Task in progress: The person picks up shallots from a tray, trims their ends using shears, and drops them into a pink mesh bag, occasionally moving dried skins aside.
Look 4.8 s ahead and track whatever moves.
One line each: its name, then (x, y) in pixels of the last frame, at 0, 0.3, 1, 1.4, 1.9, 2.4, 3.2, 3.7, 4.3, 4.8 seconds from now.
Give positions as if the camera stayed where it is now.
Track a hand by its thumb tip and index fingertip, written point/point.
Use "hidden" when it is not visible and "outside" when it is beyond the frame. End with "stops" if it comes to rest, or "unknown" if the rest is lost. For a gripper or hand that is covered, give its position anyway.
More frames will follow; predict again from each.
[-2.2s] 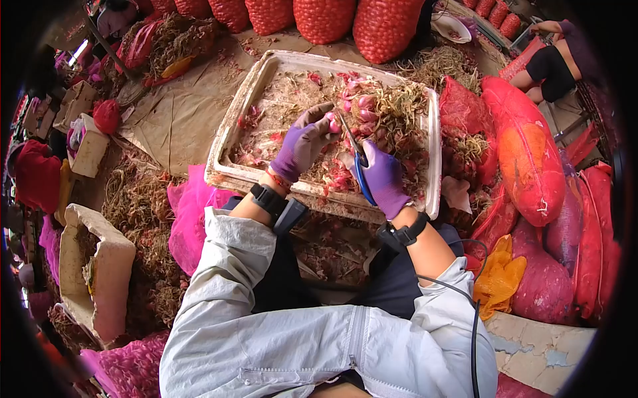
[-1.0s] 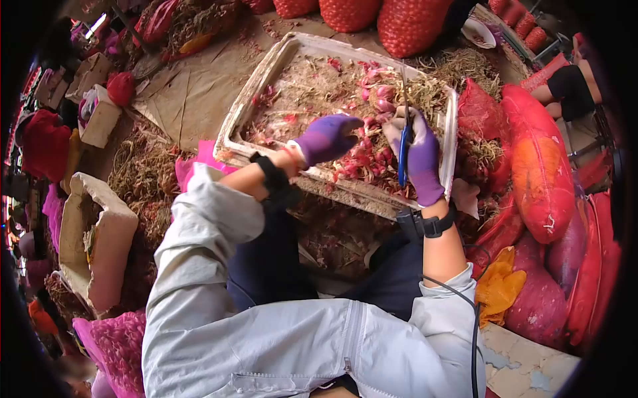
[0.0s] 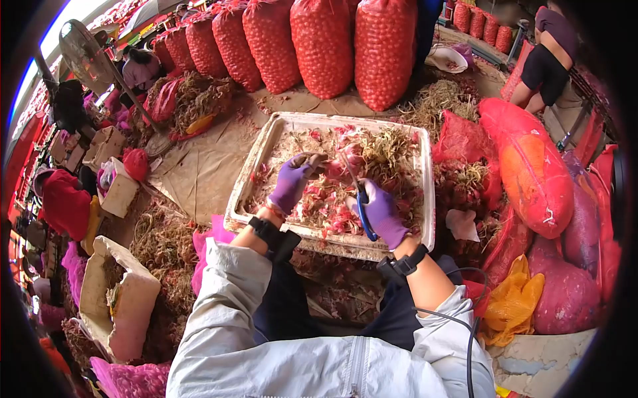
blue-handled shears: (359, 191) (353, 204) (340, 209) (358, 191) (360, 181) (371, 175) (365, 182) (362, 186) (348, 195) (359, 192)
pink shallot with dry stem: (323, 163) (318, 164) (308, 178) (311, 178) (348, 184) (354, 178) (348, 183) (343, 182) (324, 181) (318, 166)
left hand: (316, 156)/(324, 157) (293, 162)/(307, 160) (280, 173)/(294, 173) (287, 171)/(297, 174) (337, 184)/(338, 172) (300, 154)/(311, 146) (332, 180)/(340, 172) (341, 186)/(351, 190) (319, 177)/(327, 181) (311, 171)/(318, 168)
right hand: (347, 199)/(358, 184) (346, 202)/(344, 211) (328, 202)/(330, 216) (341, 190)/(346, 188) (343, 194)/(350, 179) (352, 187)/(357, 173) (349, 190)/(356, 176) (349, 189)/(350, 180) (332, 208)/(349, 198) (342, 195)/(352, 185)

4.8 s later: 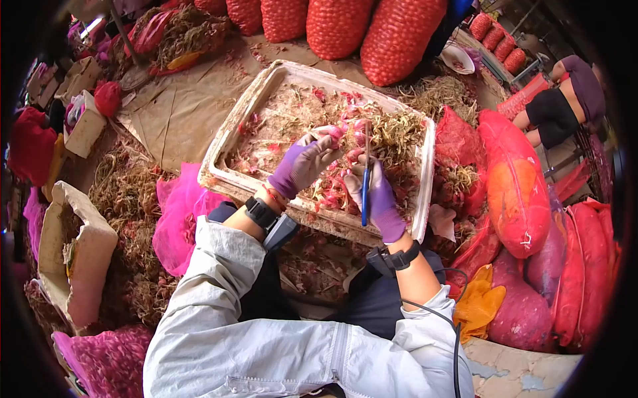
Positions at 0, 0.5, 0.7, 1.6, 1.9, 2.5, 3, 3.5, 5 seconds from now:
blue-handled shears: (367, 171) (346, 177) (351, 175) (361, 171) (353, 174) (397, 160) (386, 158) (388, 172) (357, 173)
pink shallot with dry stem: (335, 133) (328, 130) (333, 137) (334, 145) (332, 146) (177, 177) hidden hidden hidden
left hand: (325, 136)/(334, 135) (321, 141)/(331, 129) (329, 145)/(340, 135) (337, 152)/(340, 136) (338, 152)/(335, 138) (185, 188)/(189, 184) (200, 148)/(201, 141) (354, 176)/(354, 169) (322, 142)/(326, 146)
right hand: (350, 171)/(358, 161) (323, 192)/(352, 167) (332, 184)/(355, 170) (339, 183)/(370, 161) (337, 183)/(362, 168) (384, 152)/(385, 145) (370, 160)/(377, 150) (373, 174)/(382, 162) (340, 173)/(346, 176)

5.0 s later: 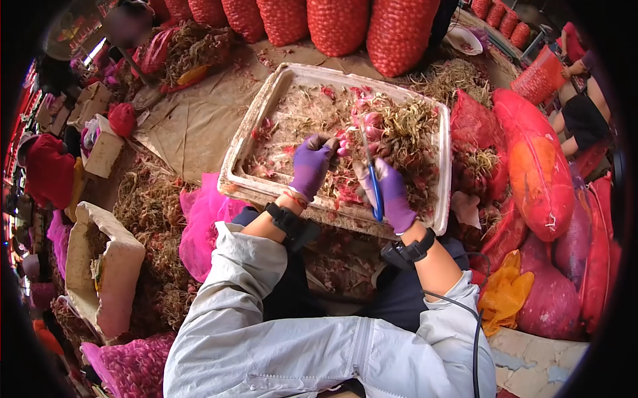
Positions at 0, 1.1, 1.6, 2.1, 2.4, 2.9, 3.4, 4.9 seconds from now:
blue-handled shears: (371, 167) (381, 164) (420, 145) (367, 170) (381, 153) (380, 150) (374, 153) (360, 171)
small pink shallot: (343, 148) (363, 166) (220, 124) hidden hidden hidden hidden hidden
plump pink shallot with dry stem: hidden hidden hidden hidden hidden (355, 151) (365, 156) (337, 153)
left hand: (333, 139)/(337, 143) (358, 160)/(367, 151) (229, 120)/(234, 121) (203, 229)/(206, 225) (233, 242)/(239, 237) (363, 170)/(359, 140) (361, 175)/(367, 142) (331, 138)/(342, 149)
right hand: (354, 168)/(360, 171) (373, 157)/(367, 157) (404, 152)/(408, 140) (370, 174)/(378, 166) (366, 161)/(370, 151) (368, 149)/(366, 148) (361, 163)/(368, 151) (345, 184)/(364, 158)

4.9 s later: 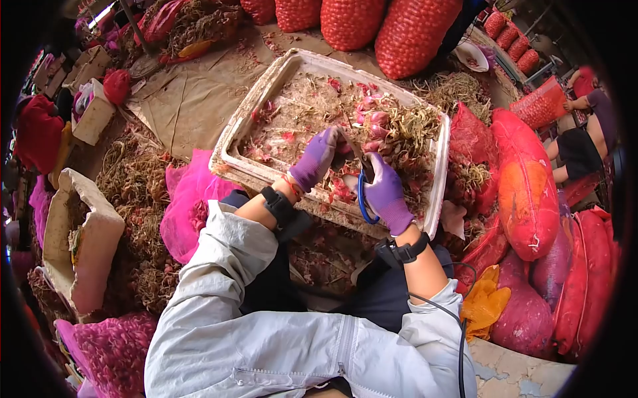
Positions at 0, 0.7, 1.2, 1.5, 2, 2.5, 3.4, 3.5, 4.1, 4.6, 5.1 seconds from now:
blue-handled shears: (362, 167) (362, 167) (385, 151) (390, 154) (398, 150) (390, 155) (388, 155) stops
plump pink shallot with dry stem: (342, 146) (340, 144) (370, 157) (373, 158) (376, 155) (369, 161) (373, 160) (373, 161) (369, 165) stops
left hand: (338, 130)/(347, 142) (331, 126)/(346, 135) (362, 149)/(371, 153) (369, 154)/(377, 154) (328, 120)/(335, 107) (353, 143)/(356, 145) (361, 156)/(359, 157) (361, 158)/(362, 156) (364, 164)/(371, 152) (365, 162)/(369, 155) (356, 147)/(359, 145)
right hand: (346, 179)/(366, 155) (346, 179)/(369, 158) (366, 160)/(374, 146) (372, 162)/(380, 146) (387, 155)/(389, 143) (373, 160)/(382, 146) (386, 157)/(378, 148) (385, 159)/(378, 149) (379, 154)/(375, 153) (382, 153)/(377, 157) (379, 154)/(374, 160)

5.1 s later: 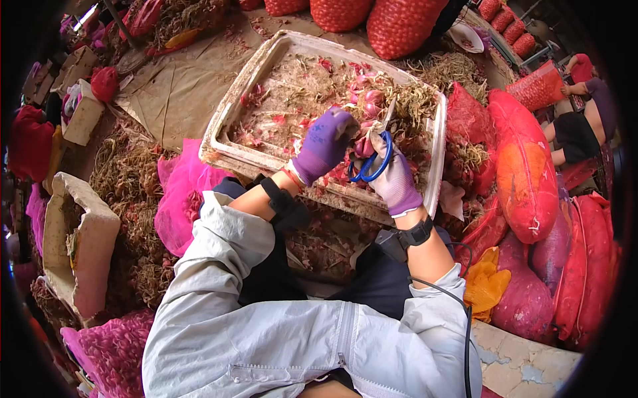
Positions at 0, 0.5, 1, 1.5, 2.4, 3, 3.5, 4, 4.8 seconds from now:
blue-handled shears: (381, 137) (382, 140) (364, 144) (394, 137) (371, 141) (382, 129) (417, 123) (365, 143) (430, 136)
plump pink shallot with dry stem: (363, 148) (366, 149) (351, 162) (368, 141) (347, 159) (357, 129) (368, 142) (344, 125) hidden
left hand: (351, 128)/(353, 125) (359, 146)/(362, 136) (353, 129)/(352, 126) (362, 143)/(363, 133) (318, 95)/(323, 90) (354, 131)/(361, 125) (368, 160)/(371, 154) (340, 121)/(348, 128) (168, 155)/(170, 164)
right hand: (375, 134)/(370, 140) (378, 136)/(371, 143) (361, 143)/(354, 150) (374, 140)/(382, 131) (355, 152)/(363, 135) (364, 140)/(380, 122) (400, 128)/(408, 112) (347, 154)/(373, 130) (419, 125)/(420, 116)

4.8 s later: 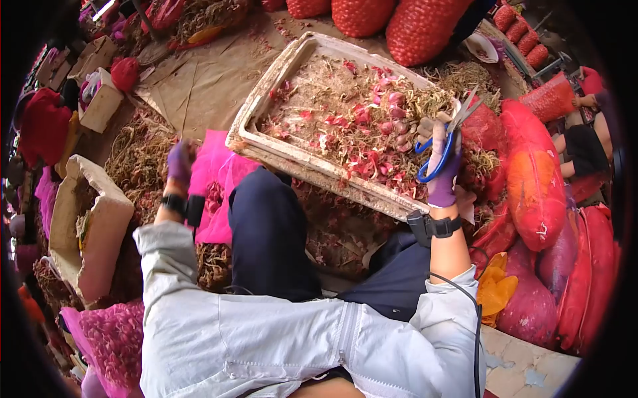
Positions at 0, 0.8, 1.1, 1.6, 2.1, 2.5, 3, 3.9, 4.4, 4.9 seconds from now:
blue-handled shears: (448, 134) (379, 159) (403, 135) (403, 126) (447, 130) (427, 136) (412, 134) (412, 137) (390, 148) (396, 143)
reddish shallot with papery skin: hidden hidden hidden hidden hidden (386, 130) (382, 134) (370, 109) (348, 94) (367, 103)
left hand: (195, 141)/(195, 150) (216, 149)/(218, 152) (315, 118)/(314, 118) (375, 152)/(375, 147) (371, 146)/(366, 139) (386, 127)/(390, 129) (381, 134)/(390, 140) (360, 103)/(373, 109) (350, 96)/(357, 92) (366, 109)/(374, 88)
right hand: (438, 124)/(439, 116) (379, 161)/(385, 150) (397, 140)/(401, 132) (404, 135)/(408, 125) (434, 125)/(437, 125) (413, 136)/(419, 125) (401, 137)/(407, 122) (394, 139)/(406, 127) (381, 151)/(377, 150) (405, 140)/(383, 149)

